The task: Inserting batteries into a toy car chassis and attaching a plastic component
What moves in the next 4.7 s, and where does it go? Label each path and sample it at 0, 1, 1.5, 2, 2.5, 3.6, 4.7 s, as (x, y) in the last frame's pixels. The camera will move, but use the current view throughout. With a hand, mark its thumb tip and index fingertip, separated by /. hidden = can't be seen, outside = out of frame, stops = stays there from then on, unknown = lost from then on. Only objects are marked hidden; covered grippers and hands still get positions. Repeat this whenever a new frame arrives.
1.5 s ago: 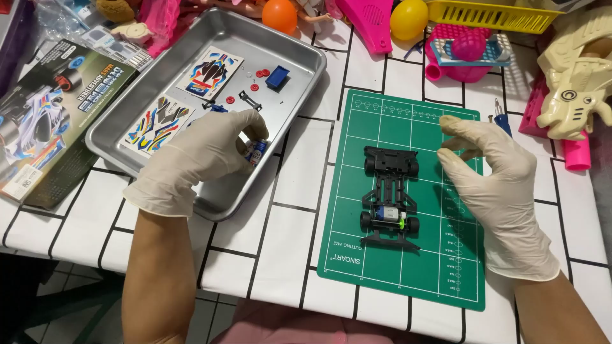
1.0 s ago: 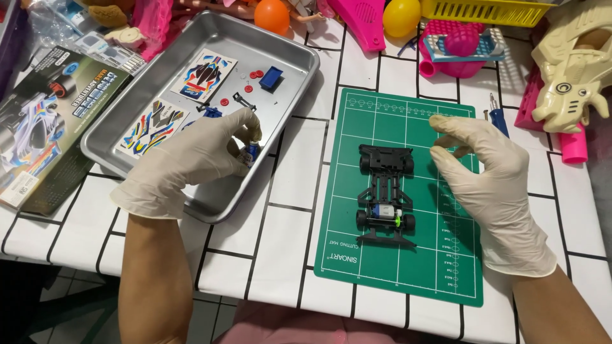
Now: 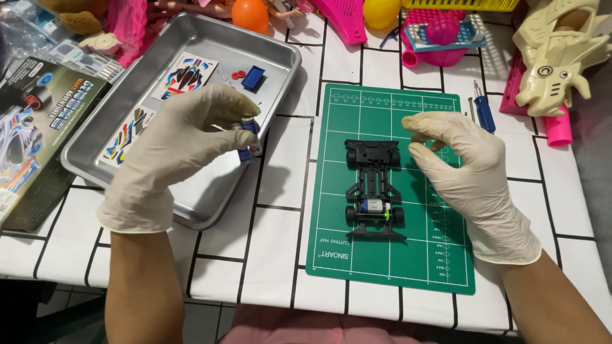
blue and white AA battery: (247, 126) (393, 160) (415, 147) (421, 135) (423, 140) (377, 167) (373, 167)
blue and white AA battery: (250, 152) (367, 157) hidden hidden hidden hidden hidden
left hand: (254, 142)/(253, 112) (377, 137)/(380, 115) (344, 173)/(362, 162) (369, 232)/(370, 179) (369, 219)/(356, 161) (356, 177)/(344, 130) (358, 185)/(344, 135)
right hand: (413, 141)/(409, 125) (394, 172)/(403, 124) (409, 157)/(415, 125) (416, 145)/(430, 115) (424, 148)/(428, 118) (380, 189)/(385, 178) (388, 187)/(378, 183)

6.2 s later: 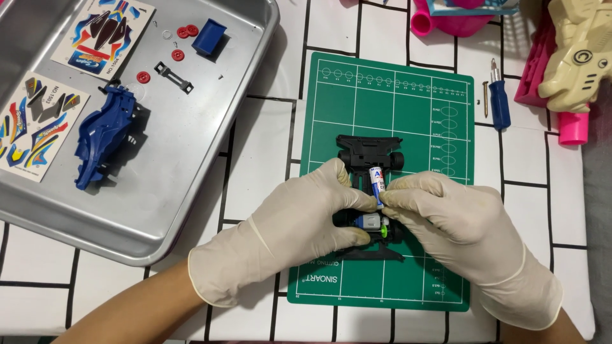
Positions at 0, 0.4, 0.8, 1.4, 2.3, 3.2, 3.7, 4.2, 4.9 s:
blue and white AA battery: hidden hidden hidden hidden (342, 207) (446, 147) (446, 147) (429, 159) (401, 187)
left hand: (365, 243)/(377, 209) (367, 247)/(369, 207) (369, 247)/(361, 176) (370, 247)/(363, 177) (325, 152)/(372, 108) (347, 160)/(372, 142) (333, 166)/(359, 127) (335, 167)/(358, 134) (339, 171)/(357, 133)
right hand: (394, 203)/(387, 198) (391, 206)/(384, 201) (395, 202)/(382, 201) (390, 204)/(378, 200) (344, 232)/(356, 186) (433, 161)/(461, 127) (437, 163)/(465, 120) (422, 180)/(444, 134) (400, 194)/(416, 174)

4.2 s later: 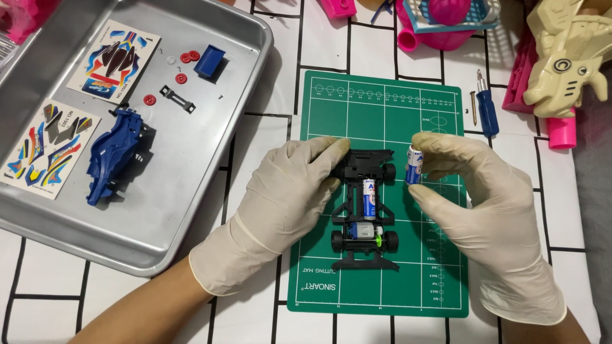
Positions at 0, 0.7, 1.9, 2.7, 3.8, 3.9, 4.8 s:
blue and white AA battery: (369, 198) (369, 198) (369, 198) (369, 198) (369, 198) (369, 198) (381, 204)
blue and white AA battery: (414, 165) (389, 193) (355, 191) (353, 192) (356, 196) (357, 196) (365, 202)
left hand: (328, 176)/(347, 144) (331, 180)/(346, 143) (347, 209)/(347, 135) (345, 209)/(345, 135) (361, 199)/(335, 143) (364, 199)/(339, 146) (379, 217)/(358, 146)
right hand: (409, 186)/(425, 141) (389, 199)/(402, 180) (362, 205)/(353, 205) (368, 208)/(355, 207) (407, 223)/(358, 212) (410, 228)/(358, 212) (414, 235)/(363, 226)

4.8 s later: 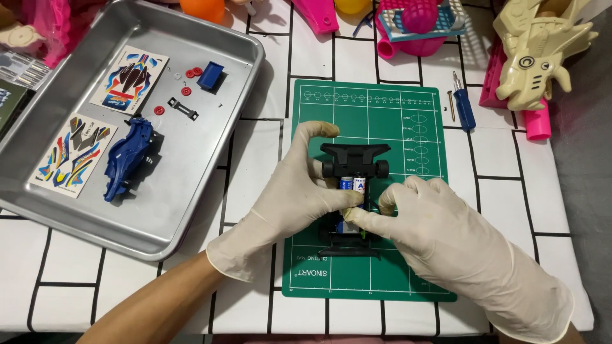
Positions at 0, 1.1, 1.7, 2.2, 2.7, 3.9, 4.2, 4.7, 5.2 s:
black toy car chassis: (352, 199) (330, 169) (345, 185) (341, 183) (336, 178) (347, 185) (343, 182) (355, 202) (360, 206)
blue and white AA battery: (359, 187) (334, 158) (351, 175) (346, 173) (341, 168) (354, 176) (349, 172) (362, 191) (369, 199)
blue and white AA battery: (346, 187) (318, 162) (336, 178) (332, 176) (327, 170) (339, 180) (334, 175) (347, 192) (354, 199)
left hand: (359, 199)/(338, 139) (343, 174)/(328, 148) (362, 192)/(341, 167) (356, 186)/(336, 163) (353, 180)/(335, 157) (364, 194)/(343, 164) (362, 189)/(341, 165) (373, 213)/(356, 176) (377, 220)/(358, 189)
right hand: (398, 221)/(349, 213) (351, 211)/(346, 170) (320, 230)/(333, 164) (315, 220)/(324, 173) (313, 220)/(315, 167) (322, 218)/(330, 179) (323, 220)/(322, 173) (380, 168)/(362, 134) (385, 172)/(358, 145)

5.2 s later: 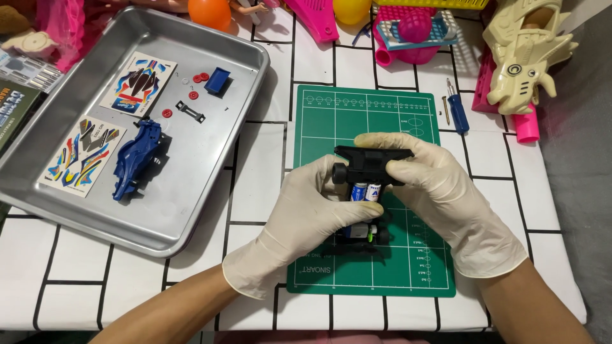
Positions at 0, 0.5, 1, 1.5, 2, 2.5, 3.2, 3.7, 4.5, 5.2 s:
black toy car chassis: (363, 201) (362, 199) (373, 190) (374, 195) (373, 196) (373, 197) (367, 200) (364, 203) (349, 175) (347, 179)
blue and white AA battery: (372, 193) (371, 192) (381, 190) (381, 195) (381, 195) (381, 197) (376, 194) (373, 195) (355, 166) (353, 170)
blue and white AA battery: (358, 193) (357, 191) (368, 187) (368, 192) (368, 193) (368, 195) (362, 192) (359, 194) (341, 168) (339, 173)
left hand: (381, 211)/(362, 183) (378, 210)/(360, 179) (376, 226)/(372, 203) (378, 226)/(374, 210) (379, 227)/(382, 193) (378, 231)/(377, 200) (379, 205)/(374, 200) (378, 204)/(373, 204) (360, 175)/(356, 161) (356, 178)/(353, 166)
right hand: (388, 166)/(360, 143) (382, 165)/(377, 151) (397, 150)/(391, 141) (391, 159)/(388, 146) (390, 158)/(388, 147) (391, 158)/(386, 149) (382, 165)/(380, 157) (379, 169)/(376, 155) (336, 219)/(340, 153) (326, 211)/(327, 173)

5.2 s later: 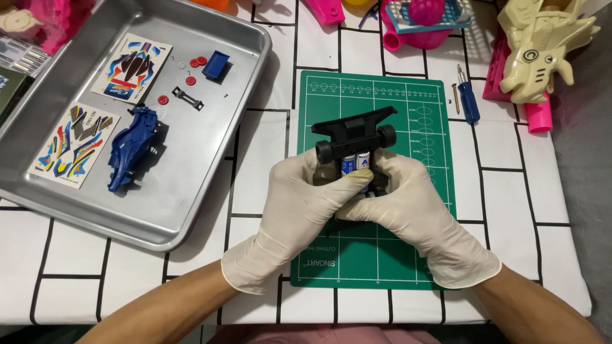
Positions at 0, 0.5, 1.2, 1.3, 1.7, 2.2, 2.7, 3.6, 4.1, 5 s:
black toy car chassis: (356, 172) (356, 171) (357, 165) (359, 167) (354, 167) (352, 166) (349, 163) (352, 164) (353, 159) (340, 156)
blue and white AA battery: (362, 162) (364, 164) (364, 155) (367, 159) (361, 157) (359, 155) (356, 153) (359, 153) (360, 155) (346, 150)
blue and white AA battery: (348, 165) (350, 168) (349, 159) (351, 163) (346, 161) (344, 157) (341, 154) (345, 155) (344, 153) (331, 149)
left hand: (367, 172)/(363, 159) (371, 174)/(364, 159) (369, 166)/(366, 150) (370, 168)/(369, 151) (366, 166)/(364, 151) (364, 166)/(360, 152) (360, 160)/(357, 149) (364, 164)/(361, 148) (362, 161)/(362, 145) (346, 148)/(347, 138)
right hand: (333, 206)/(334, 166) (332, 206)/(335, 168) (332, 211)/(341, 157) (334, 209)/(343, 160) (328, 205)/(337, 155) (329, 205)/(334, 153) (326, 204)/(333, 157) (331, 204)/(335, 153) (392, 174)/(354, 121) (376, 186)/(366, 149)

